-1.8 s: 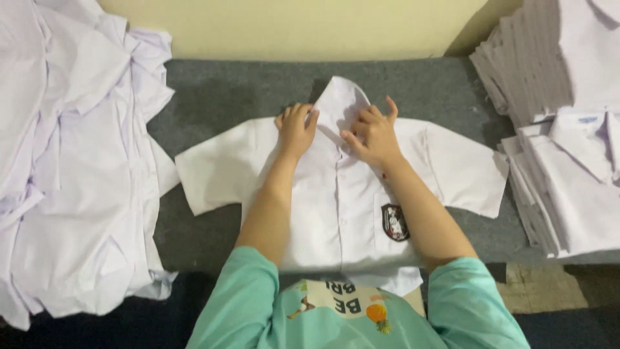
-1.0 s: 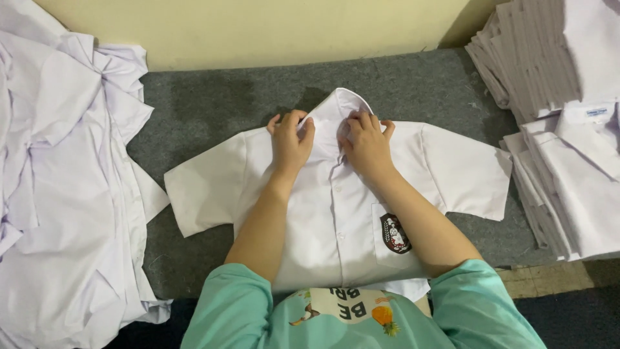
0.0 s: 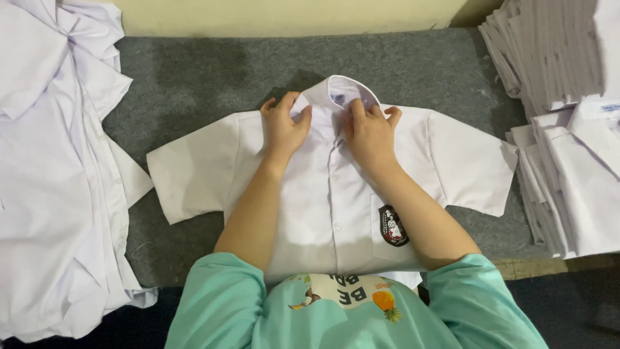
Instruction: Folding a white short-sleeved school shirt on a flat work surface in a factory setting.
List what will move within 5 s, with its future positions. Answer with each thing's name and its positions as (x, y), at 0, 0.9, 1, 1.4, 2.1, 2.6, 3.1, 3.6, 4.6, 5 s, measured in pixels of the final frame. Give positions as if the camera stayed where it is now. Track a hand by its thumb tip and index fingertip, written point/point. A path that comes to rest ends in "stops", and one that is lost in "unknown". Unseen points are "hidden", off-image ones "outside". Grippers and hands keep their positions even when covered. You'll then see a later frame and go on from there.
left hand: (310, 110)/(303, 100) (314, 105)/(303, 113) (313, 102)/(303, 115) (303, 100)/(300, 112) (301, 110)/(305, 85) (339, 117)/(340, 106) (328, 109)/(339, 108) (328, 107)/(344, 106) (348, 138)/(340, 128) (326, 117)/(316, 115)
right hand: (347, 119)/(353, 115) (337, 134)/(355, 115) (335, 132)/(351, 114) (334, 136)/(337, 140) (361, 116)/(386, 93) (355, 126)/(357, 116) (354, 130)/(355, 117) (348, 132)/(341, 123) (354, 131)/(341, 131) (348, 134)/(346, 130)

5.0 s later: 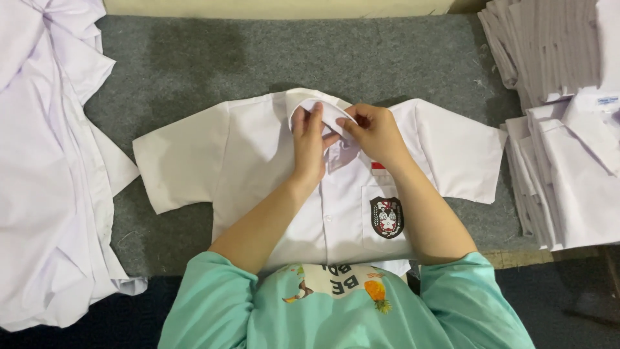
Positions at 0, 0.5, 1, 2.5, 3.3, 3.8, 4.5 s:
left hand: (319, 106)/(309, 103) (355, 134)/(336, 109) (345, 116)/(337, 92) (336, 112)/(339, 116) (299, 101)/(299, 80) (307, 98)/(313, 90) (305, 101)/(301, 105)
right hand: (342, 123)/(340, 120) (348, 104)/(346, 101) (355, 124)/(356, 128) (345, 125)/(351, 128) (343, 106)/(341, 98) (364, 90)/(360, 95) (301, 163)/(321, 131)

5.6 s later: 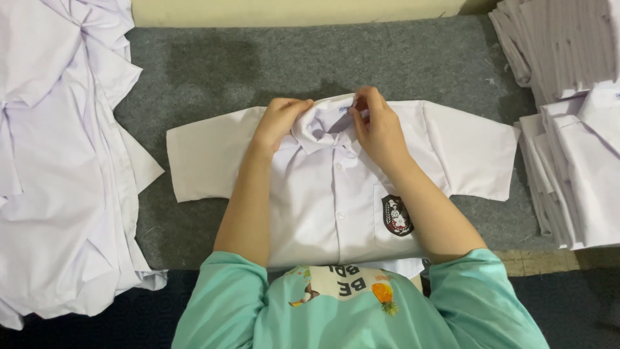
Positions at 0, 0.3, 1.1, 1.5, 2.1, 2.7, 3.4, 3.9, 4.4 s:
left hand: (313, 102)/(314, 109) (320, 98)/(315, 105) (329, 107)/(332, 104) (315, 95)/(304, 119) (310, 95)/(308, 94) (296, 113)/(297, 115) (294, 93)/(298, 83) (334, 100)/(310, 67) (328, 79)/(324, 73)
right hand: (353, 110)/(355, 96) (361, 106)/(360, 101) (346, 105)/(350, 105) (346, 89)/(335, 89) (320, 137)/(322, 142) (369, 108)/(368, 110) (393, 85)/(390, 89) (350, 98)/(368, 69) (345, 77)/(348, 75)

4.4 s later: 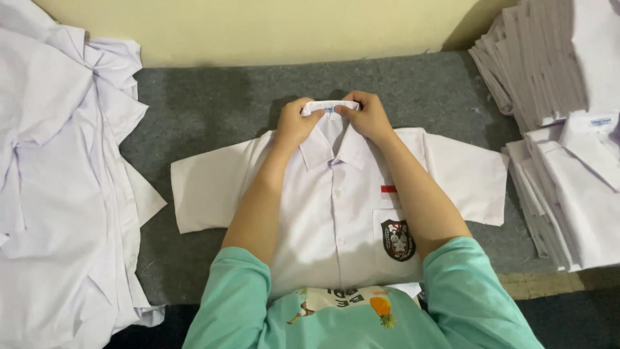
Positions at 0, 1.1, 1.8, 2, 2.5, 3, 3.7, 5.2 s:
left hand: (322, 111)/(318, 105) (307, 108)/(313, 112) (314, 117)/(314, 117) (313, 113)/(311, 115) (311, 110)/(301, 117) (333, 148)/(313, 121) (319, 130)/(307, 99) (310, 105)/(308, 103)
right hand: (338, 109)/(341, 108) (355, 117)/(348, 112) (344, 130)/(341, 117) (343, 122)/(346, 118) (346, 106)/(360, 111) (345, 151)/(354, 149) (349, 121)/(351, 120) (351, 99)/(351, 106)

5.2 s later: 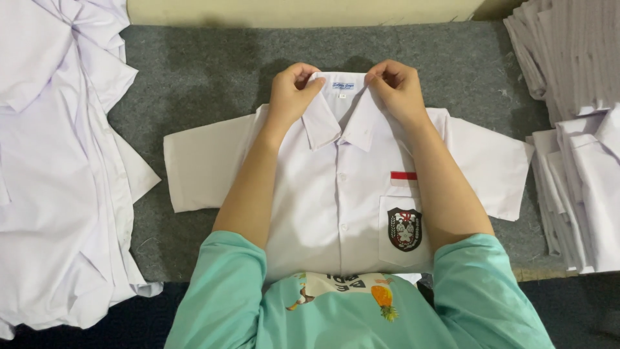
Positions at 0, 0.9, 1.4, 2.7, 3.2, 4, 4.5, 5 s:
left hand: (322, 79)/(319, 77) (306, 77)/(319, 79) (310, 74)/(314, 79) (323, 91)/(302, 70) (345, 135)/(318, 85) (338, 127)/(317, 85) (335, 133)/(316, 87) (334, 132)/(316, 85)
right hand: (369, 75)/(368, 84) (364, 76)/(359, 82) (372, 71)/(371, 80) (375, 73)/(384, 85) (349, 126)/(359, 125) (339, 141)/(354, 126) (347, 134)/(345, 121) (346, 140)/(342, 133)

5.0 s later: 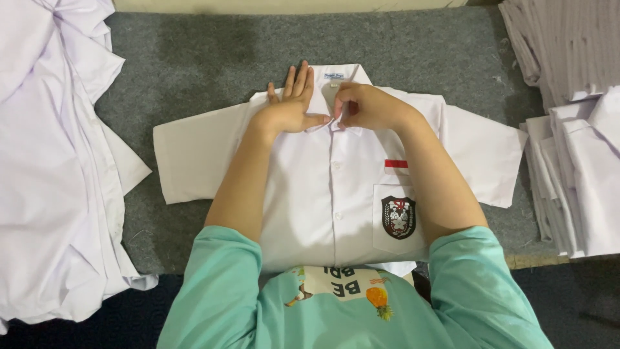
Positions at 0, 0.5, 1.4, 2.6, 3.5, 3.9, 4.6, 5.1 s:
left hand: (329, 119)/(310, 70) (333, 119)/(310, 69) (324, 125)/(312, 66) (304, 63)/(307, 69) (305, 59)/(298, 81) (307, 61)/(298, 79) (247, 123)/(231, 125) (236, 86)/(236, 85)
right hand: (341, 127)/(338, 120) (338, 121)/(334, 122) (333, 122)/(333, 112) (365, 56)/(371, 74) (361, 55)/(379, 78) (360, 55)/(375, 77) (471, 127)/(486, 131) (529, 121)/(536, 123)

